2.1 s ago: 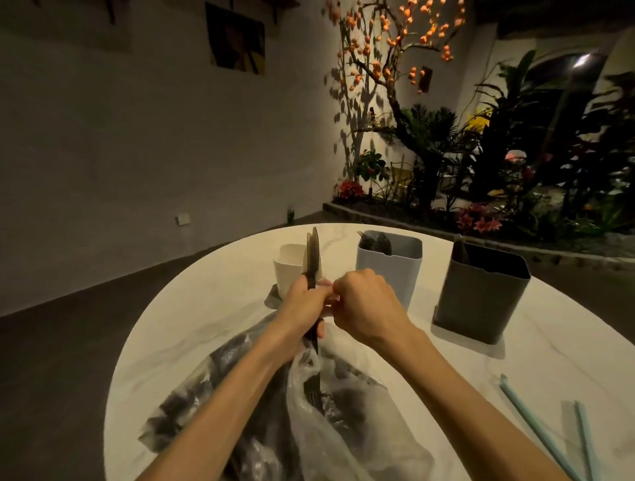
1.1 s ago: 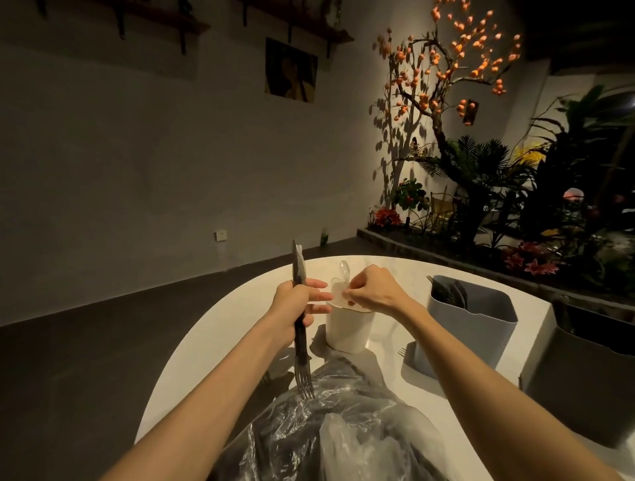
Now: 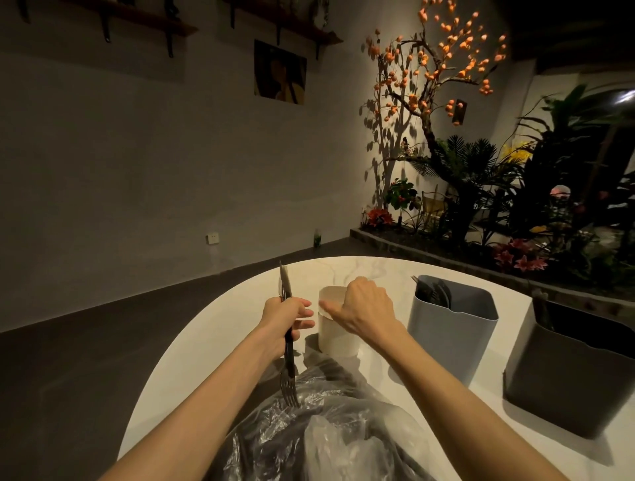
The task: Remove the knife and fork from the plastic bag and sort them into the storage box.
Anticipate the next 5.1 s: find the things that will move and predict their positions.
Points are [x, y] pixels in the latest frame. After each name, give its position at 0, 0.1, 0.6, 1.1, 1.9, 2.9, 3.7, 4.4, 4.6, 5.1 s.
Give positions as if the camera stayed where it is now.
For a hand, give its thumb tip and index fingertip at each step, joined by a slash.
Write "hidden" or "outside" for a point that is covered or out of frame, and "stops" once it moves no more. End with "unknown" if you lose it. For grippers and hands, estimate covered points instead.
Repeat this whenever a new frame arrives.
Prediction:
bunch of dark plastic knives: [287, 317] [289, 320] [293, 329] [303, 308] [492, 412] [478, 434] [451, 393] [414, 338] [430, 349] [518, 439]
black plastic fork: [289, 352] [289, 355] [290, 364] [314, 340] [521, 475] outside [500, 295] [443, 292] hidden hidden
left hand: [303, 316]/[309, 307] [305, 318]/[310, 309] [313, 329]/[321, 320] [321, 286]/[331, 288] [500, 411]/[523, 414] [496, 421]/[505, 431] [464, 389]/[476, 388] [427, 329]/[438, 329] [443, 348]/[454, 348] [508, 441]/[522, 418]
right hand: [324, 295]/[353, 299] [317, 295]/[353, 304] [317, 305]/[351, 294] [341, 293]/[345, 285] [501, 445]/[476, 452] [595, 455]/[564, 419] [494, 298]/[500, 260] [451, 292]/[457, 282] [471, 289]/[465, 284] [508, 421]/[490, 412]

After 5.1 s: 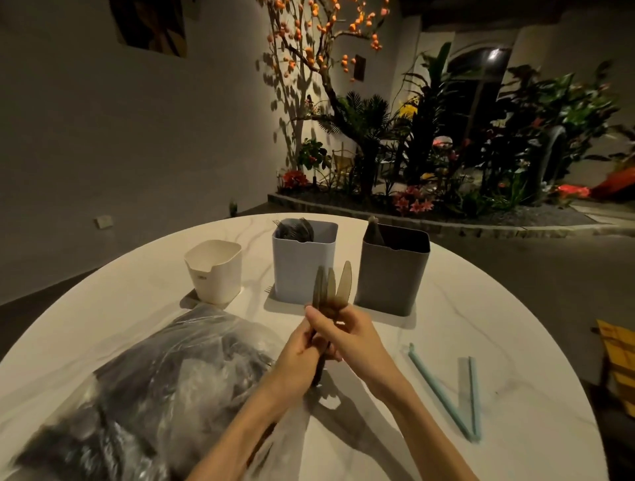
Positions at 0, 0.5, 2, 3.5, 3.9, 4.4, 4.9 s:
clear plastic bag of cutlery: [169, 397] [169, 397] [169, 397] [187, 437] [166, 434] [180, 427] [178, 431]
bunch of dark plastic knives: [325, 319] [346, 332] [383, 219] hidden hidden hidden hidden
left hand: [324, 324]/[334, 306] [347, 355]/[352, 359] [357, 259]/[366, 257] [213, 346]/[213, 345] [202, 299]/[215, 311] [162, 349]/[192, 319] [167, 345]/[191, 321]
right hand: [309, 306]/[306, 306] [328, 286]/[326, 321] [362, 194]/[366, 219] [242, 434]/[231, 425] [197, 433]/[180, 441] [177, 417]/[207, 351] [220, 387]/[228, 338]

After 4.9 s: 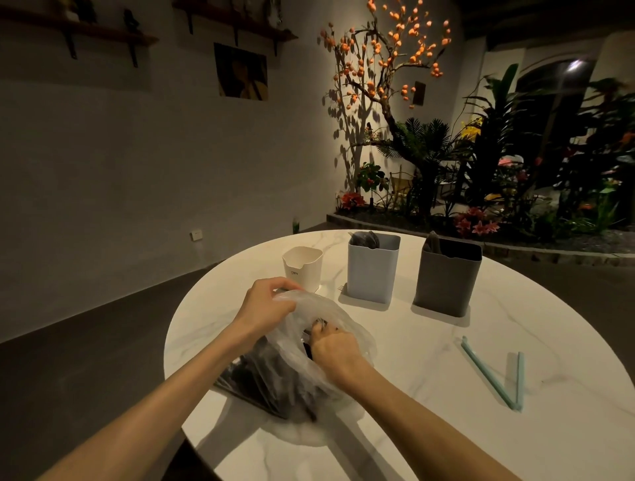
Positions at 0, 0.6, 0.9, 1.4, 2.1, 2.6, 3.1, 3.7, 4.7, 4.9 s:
clear plastic bag of cutlery: [288, 369] [293, 359] [298, 366] [295, 368] [279, 364] [276, 362] [276, 364] stops
bunch of dark plastic knives: [316, 337] [349, 327] [386, 299] [390, 284] [364, 316] [360, 317] [365, 324] stops
bunch of clear plastic spoons: hidden hidden [418, 282] [433, 294] [390, 317] [394, 326] [396, 327] [394, 333] [388, 328] [389, 328]
left hand: [290, 304]/[305, 290] [299, 282]/[309, 274] [321, 283]/[327, 285] [394, 305]/[402, 324] [385, 300]/[393, 314] [378, 301]/[391, 313] [381, 307]/[393, 315] [383, 309]/[396, 314] [374, 306]/[388, 308] [378, 307]/[387, 308]
right hand: [315, 344]/[320, 312] [366, 333]/[361, 337] [412, 313]/[410, 317] [415, 309]/[408, 310] [380, 314]/[368, 320] [406, 300]/[390, 320] [412, 303]/[412, 290] [417, 308]/[420, 314] [389, 347]/[403, 364] [398, 341]/[406, 354]

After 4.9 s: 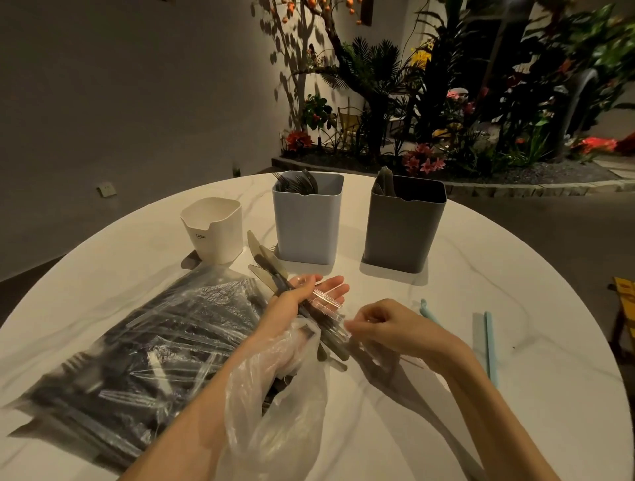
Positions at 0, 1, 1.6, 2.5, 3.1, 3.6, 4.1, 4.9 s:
bunch of dark plastic knives: [296, 298] [309, 305] [307, 304] [300, 304] [292, 291] [327, 298] [320, 297] [287, 288]
dark plastic fork: [319, 317] [327, 347] [329, 338] [317, 341] [314, 334] hidden hidden [307, 325]
bunch of clear plastic spoons: [329, 303] [350, 313] [365, 294] [339, 321] [363, 307] [384, 294] [388, 272] [365, 306]
left hand: [314, 275]/[326, 275] [335, 324]/[361, 288] [337, 307]/[351, 279] [325, 312]/[347, 273] [328, 284]/[335, 278] [374, 343]/[365, 324] [367, 329]/[357, 325] [313, 265]/[323, 272]
right hand: [340, 320]/[352, 337] [324, 296]/[330, 310] [366, 266]/[359, 275] [319, 297]/[316, 313] [353, 269]/[345, 288] [398, 249]/[378, 257] [368, 255]/[369, 282] [337, 298]/[342, 315]

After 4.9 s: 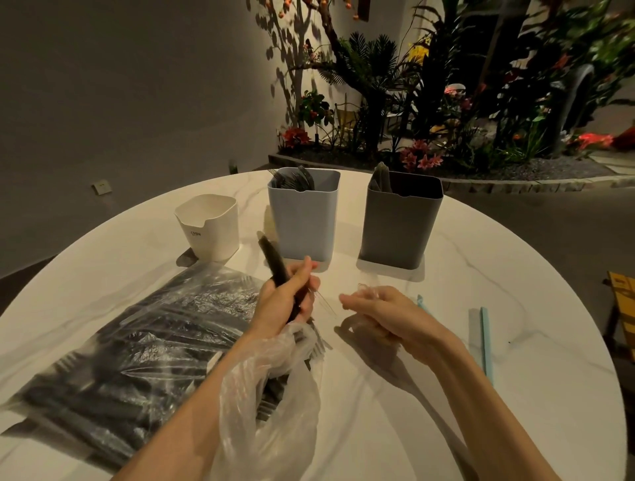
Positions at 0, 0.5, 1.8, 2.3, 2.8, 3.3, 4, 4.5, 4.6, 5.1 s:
bunch of dark plastic knives: [284, 286] [293, 290] [298, 277] [303, 276] [304, 277] [327, 294] [324, 297] [325, 298] [325, 296] [307, 288]
bunch of clear plastic spoons: [362, 303] [356, 289] [338, 313] [344, 312] [343, 303] [375, 296] [359, 281] [353, 289] [354, 288] [346, 268]
left hand: [310, 262]/[319, 269] [341, 282]/[334, 285] [350, 276]/[346, 268] [354, 289]/[355, 273] [351, 278]/[349, 262] [374, 318]/[359, 294] [353, 296]/[351, 318] [353, 296]/[348, 316] [353, 298]/[350, 314] [333, 274]/[333, 297]
right hand: [334, 295]/[339, 312] [346, 261]/[333, 278] [312, 295]/[312, 307] [373, 300]/[364, 281] [321, 294]/[312, 299] [367, 240]/[350, 265] [340, 253]/[334, 259] [355, 256]/[348, 253] [357, 256]/[346, 252] [327, 249]/[341, 251]

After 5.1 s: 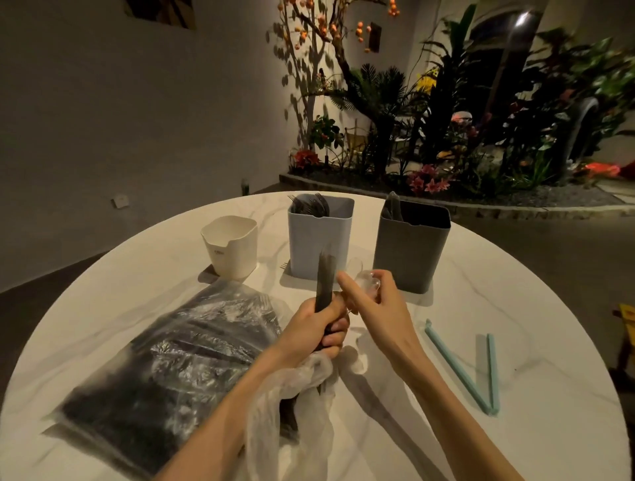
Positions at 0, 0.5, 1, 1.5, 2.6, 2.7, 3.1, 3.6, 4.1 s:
clear plastic bag of cutlery: [198, 382] [207, 378] [204, 354] stops
bunch of dark plastic knives: [323, 307] [230, 267] [194, 258] [176, 259] [241, 233] [255, 241] [387, 260] [431, 294] [425, 317]
dark plastic fork: hidden hidden hidden hidden [230, 238] [243, 250] [317, 291] [339, 309] [314, 319]
bunch of clear plastic spoons: [359, 290] [259, 238] [219, 235] [230, 221] hidden hidden hidden hidden hidden
left hand: [347, 296]/[347, 316] [262, 244]/[262, 262] [214, 225]/[233, 231] [187, 230]/[201, 236] [246, 198]/[275, 202] [259, 207]/[287, 210] [352, 242]/[373, 263] [382, 269]/[388, 288] [341, 266]/[357, 290]
right hand: [343, 272]/[355, 273] [243, 232]/[250, 227] [210, 212]/[212, 210] [224, 214]/[223, 209] [252, 152]/[248, 167] [302, 143]/[291, 163] [345, 186]/[331, 211] [368, 225]/[371, 235] [419, 236]/[402, 259]

